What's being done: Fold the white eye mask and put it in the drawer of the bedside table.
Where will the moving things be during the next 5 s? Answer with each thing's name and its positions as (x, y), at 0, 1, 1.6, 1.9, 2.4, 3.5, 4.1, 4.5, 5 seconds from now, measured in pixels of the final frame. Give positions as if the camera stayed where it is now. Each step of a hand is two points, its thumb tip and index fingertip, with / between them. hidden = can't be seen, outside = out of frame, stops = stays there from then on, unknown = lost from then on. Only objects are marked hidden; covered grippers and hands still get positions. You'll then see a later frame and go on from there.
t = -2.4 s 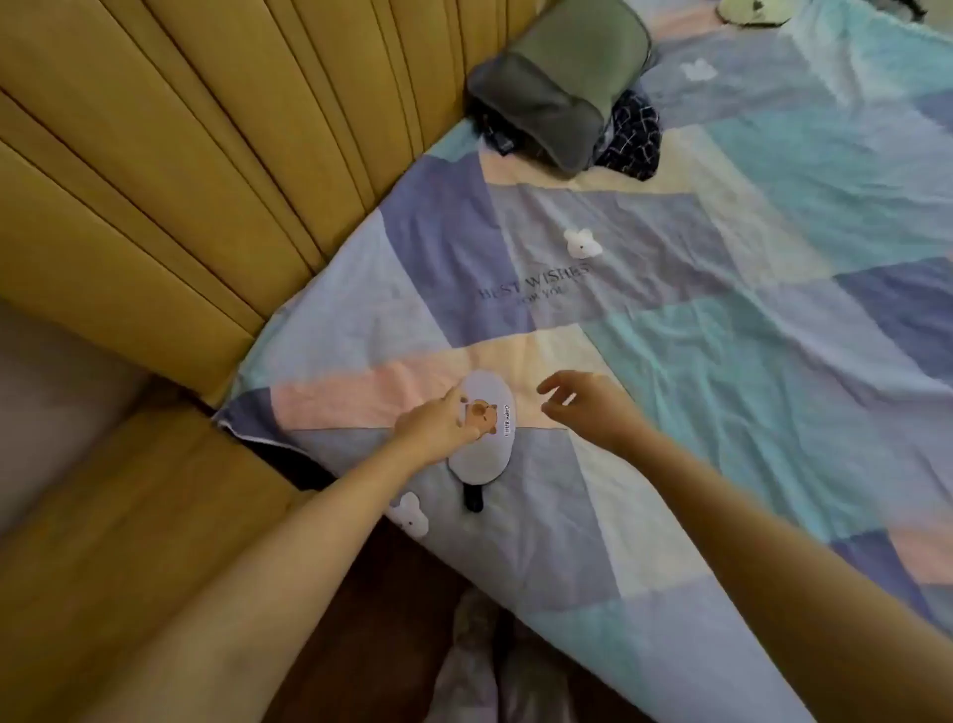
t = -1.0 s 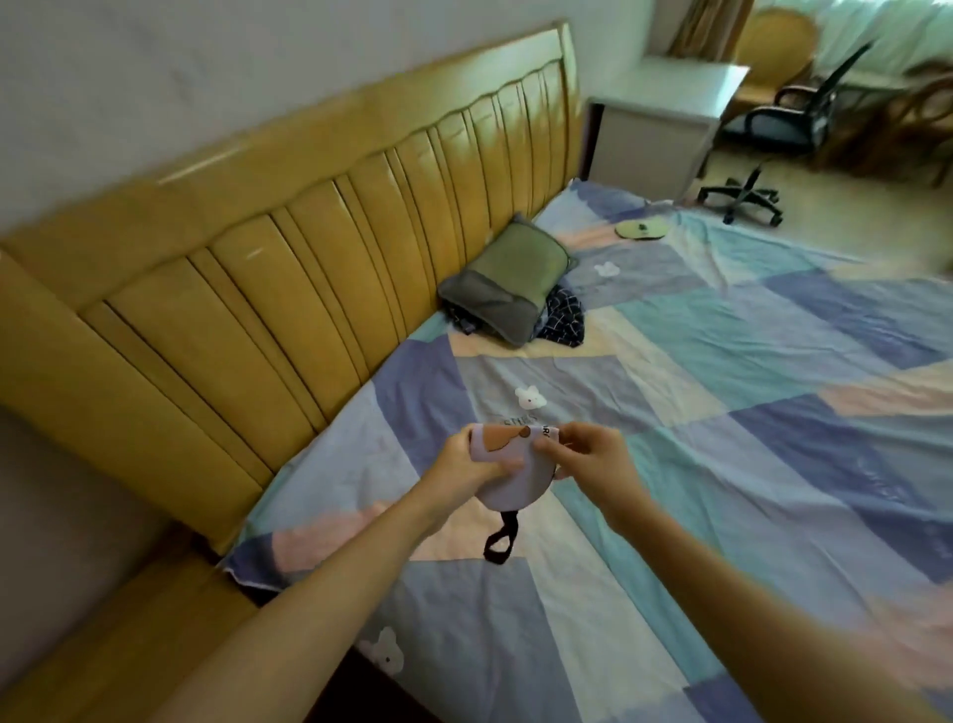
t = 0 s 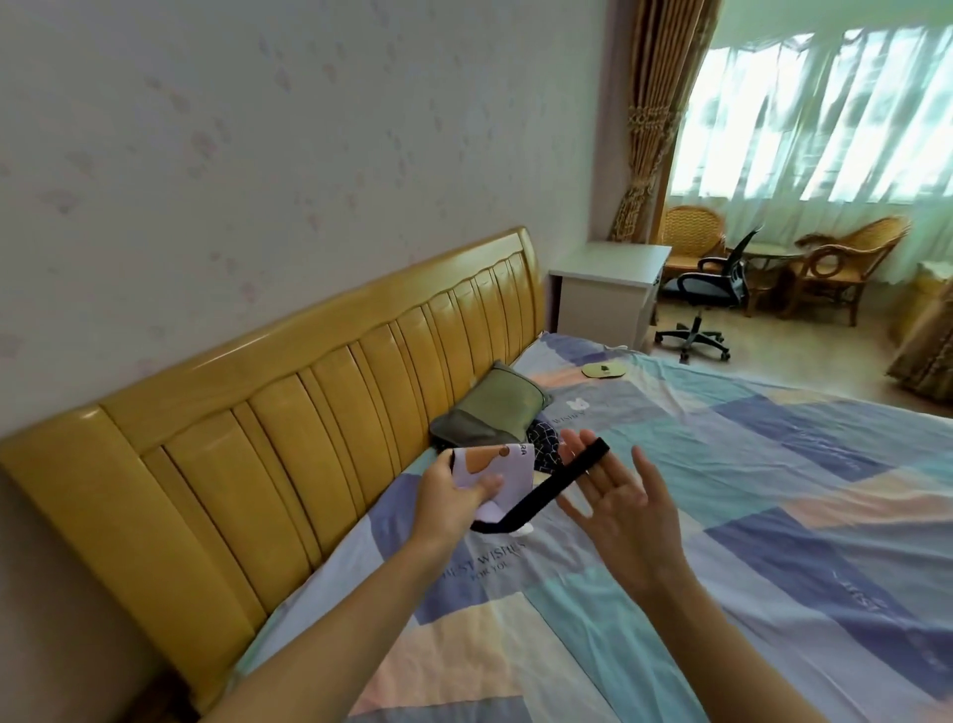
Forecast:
white eye mask with cartoon print: (496, 480) (497, 456) (555, 529) (560, 541) (500, 559) outside outside outside outside
left hand: (501, 472)/(485, 454) (500, 444)/(489, 429) (562, 526)/(548, 513) (569, 498)/(559, 496) (497, 516)/(497, 513) outside outside outside outside
right hand: (621, 444)/(575, 433) (527, 519)/(549, 465) (549, 542)/(552, 487) (565, 530)/(571, 508) (504, 582)/(497, 509) outside outside outside outside

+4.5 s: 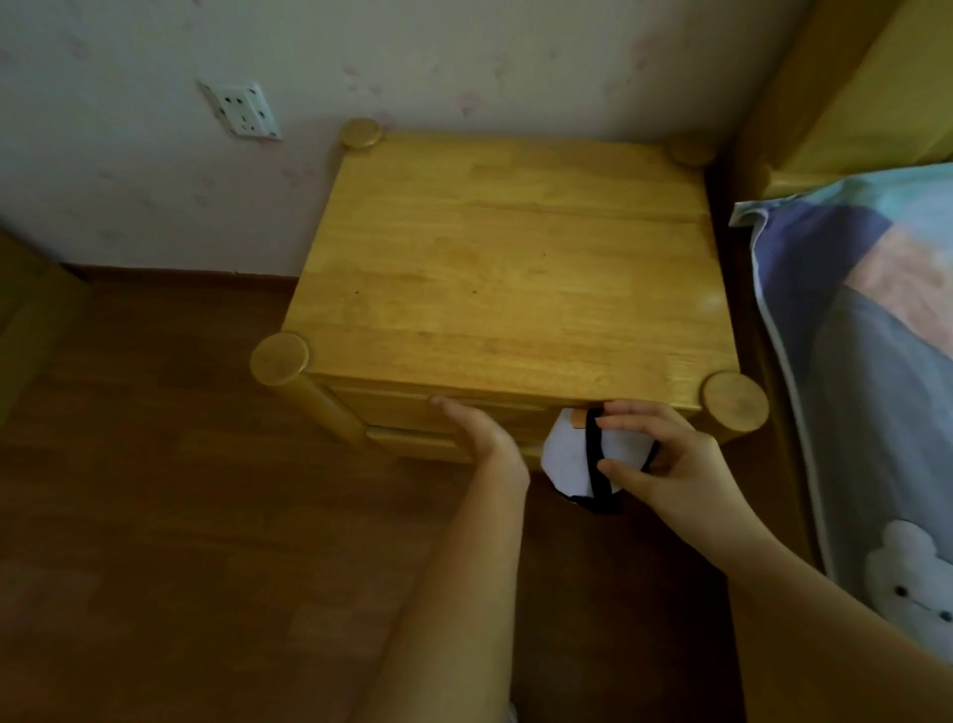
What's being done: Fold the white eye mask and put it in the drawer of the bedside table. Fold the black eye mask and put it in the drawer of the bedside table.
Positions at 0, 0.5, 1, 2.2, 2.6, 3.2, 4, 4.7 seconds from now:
white eye mask with cartoon print: (596, 455) (594, 465) (568, 468) hidden hidden hidden hidden hidden
wooden bedside table drawer: (484, 452) (467, 471) (487, 505) hidden hidden hidden hidden hidden
left hand: (439, 398)/(451, 421) (477, 450)/(468, 417) (516, 464)/(494, 491) unknown
right hand: (602, 468)/(595, 425) (604, 473)/(600, 433) (581, 491)/(568, 447) unknown

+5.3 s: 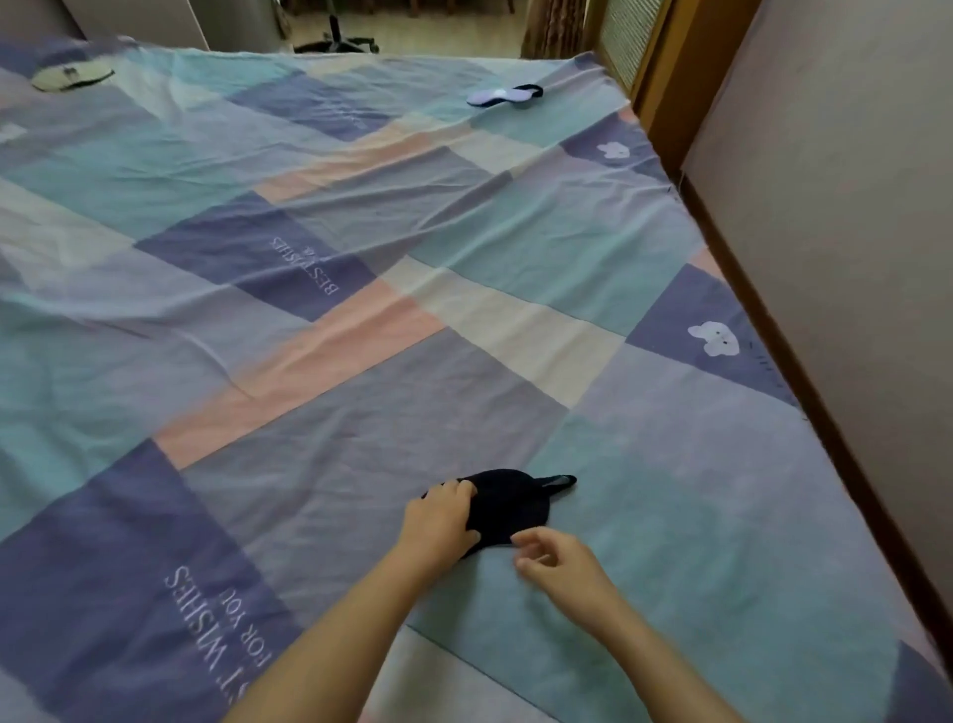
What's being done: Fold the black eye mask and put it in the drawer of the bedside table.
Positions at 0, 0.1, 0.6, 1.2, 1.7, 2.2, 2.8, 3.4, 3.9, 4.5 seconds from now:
black eye mask with purple reverse: (494, 507) (496, 509) (470, 498) (494, 485) (487, 485) (478, 532) (455, 573) (441, 572) (383, 465) (394, 479)
left hand: (476, 526)/(470, 487) (475, 517)/(468, 497) (400, 463)/(407, 473) (357, 417)/(347, 423) (483, 475)/(484, 478) (468, 507)/(495, 475) (458, 551)/(474, 522) (444, 553)/(449, 523) (378, 450)/(394, 458) (406, 477)/(405, 478)
right hand: (520, 564)/(509, 547) (516, 564)/(507, 537) (491, 536)/(478, 500) (503, 471)/(528, 491) (494, 482)/(510, 475) (476, 466)/(479, 480) (478, 462)/(477, 450) (475, 449)/(474, 450) (471, 468)/(477, 497) (552, 422)/(511, 410)

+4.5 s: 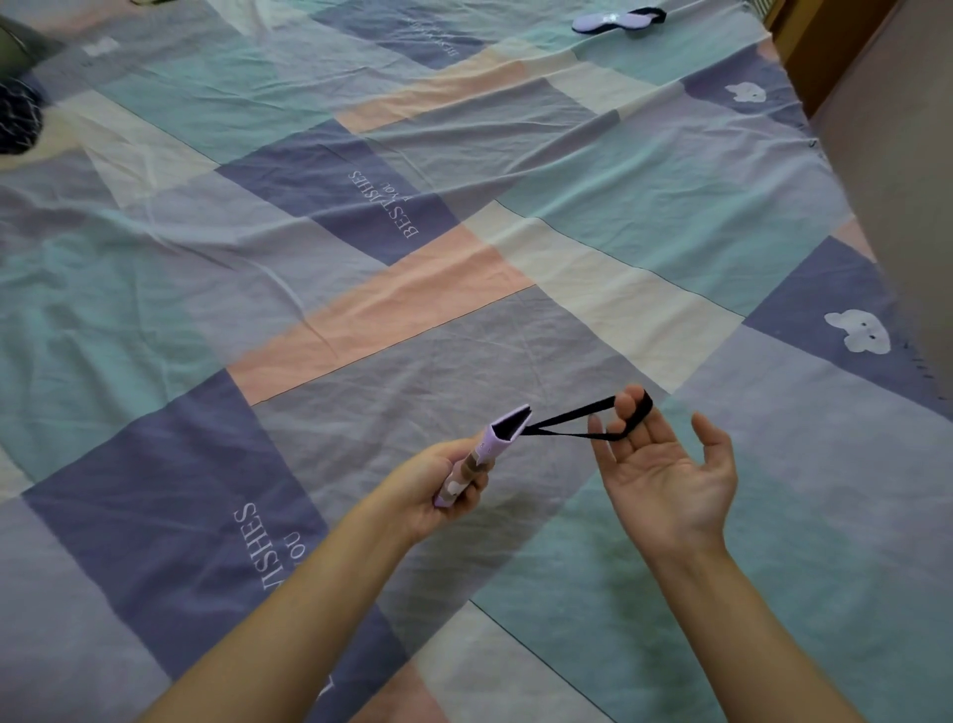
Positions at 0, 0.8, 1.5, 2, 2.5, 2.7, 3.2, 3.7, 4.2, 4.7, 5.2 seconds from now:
black eye mask with purple reverse: (484, 452) (529, 456) (549, 494) (516, 440) (529, 430) (527, 426) (532, 406) hidden hidden hidden hidden
left hand: (491, 449)/(493, 451) (522, 445)/(519, 437) (561, 458)/(556, 461) (510, 424)/(506, 419) (528, 430)/(538, 427) (523, 434)/(533, 434) (487, 400)/(481, 408) (145, 55)/(96, 16) unknown
right hand: (687, 412)/(638, 391) (562, 472)/(563, 419) (566, 478)/(552, 442) (569, 467)/(598, 427) (539, 474)/(554, 420) (544, 470)/(542, 423) (549, 450)/(540, 393) (695, 82)/outside unknown

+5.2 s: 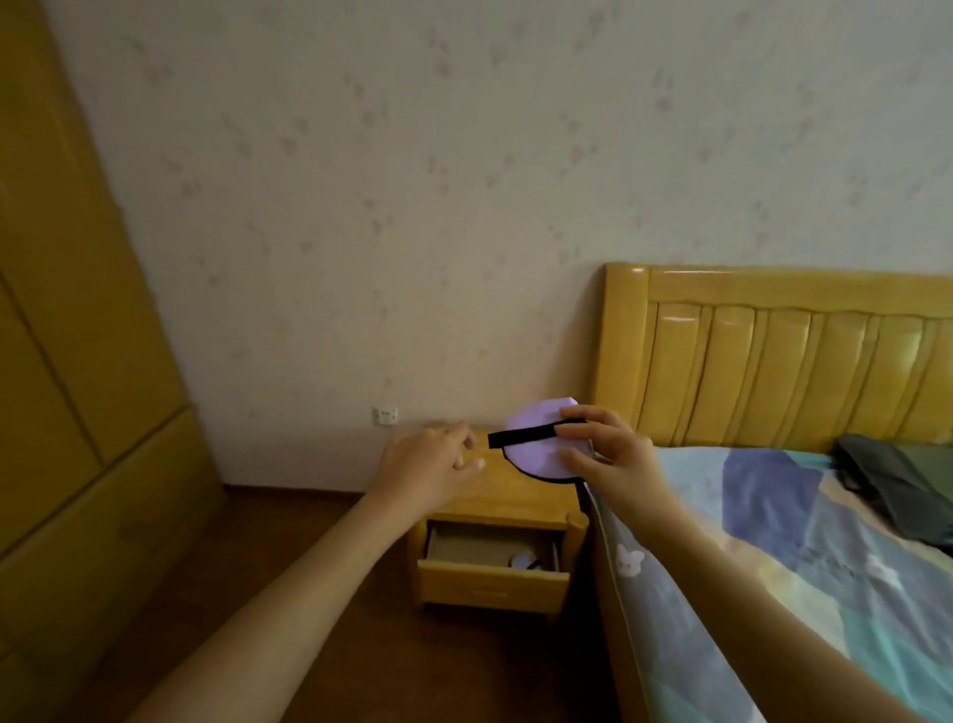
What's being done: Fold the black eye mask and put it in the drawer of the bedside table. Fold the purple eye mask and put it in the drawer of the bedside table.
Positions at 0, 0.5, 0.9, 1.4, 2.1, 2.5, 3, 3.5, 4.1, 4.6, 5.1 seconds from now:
black eye mask with purple reverse: (546, 440) (510, 497) (492, 549) (478, 559) (492, 525) (492, 525) hidden hidden hidden hidden hidden
left hand: (484, 451)/(473, 441) (467, 489)/(459, 484) (477, 529)/(473, 522) (469, 532)/(465, 522) (504, 462)/(499, 454) (572, 344)/(566, 343) (762, 228)/(751, 223) outside unknown
right hand: (561, 450)/(553, 430) (518, 506)/(513, 497) (498, 554)/(496, 548) (488, 567)/(480, 555) (518, 475)/(511, 470) (615, 364)/(605, 356) (817, 269)/(806, 244) outside unknown

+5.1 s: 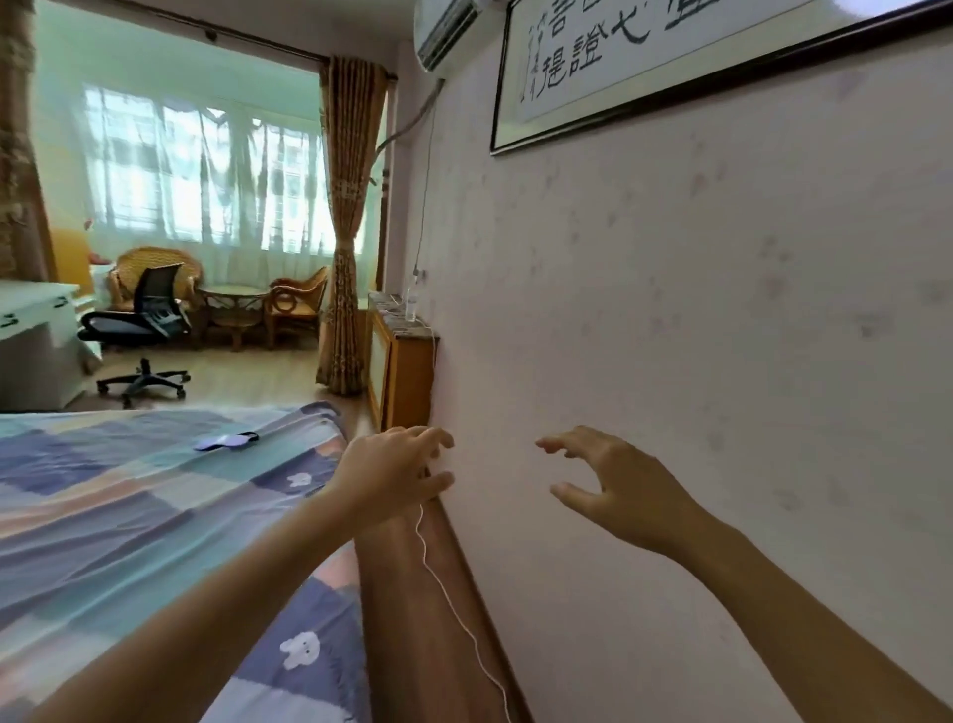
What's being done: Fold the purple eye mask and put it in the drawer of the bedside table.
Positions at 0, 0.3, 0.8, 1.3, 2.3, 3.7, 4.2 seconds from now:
purple eye mask with cartoon print: (223, 441) (223, 441) (223, 441) (223, 441) (223, 439) (192, 379) (177, 310)
left hand: (463, 467)/(460, 432) (448, 432)/(439, 412) (390, 376)/(381, 368) (353, 342)/(344, 337) (226, 404)/(225, 410) (215, 332)/(213, 331) (228, 282)/(225, 276)
right hand: (548, 482)/(531, 440) (537, 435)/(519, 409) (460, 366)/(446, 358) (398, 320)/(388, 316) (249, 387)/(244, 391) (227, 338)/(220, 333) (229, 276)/(222, 271)

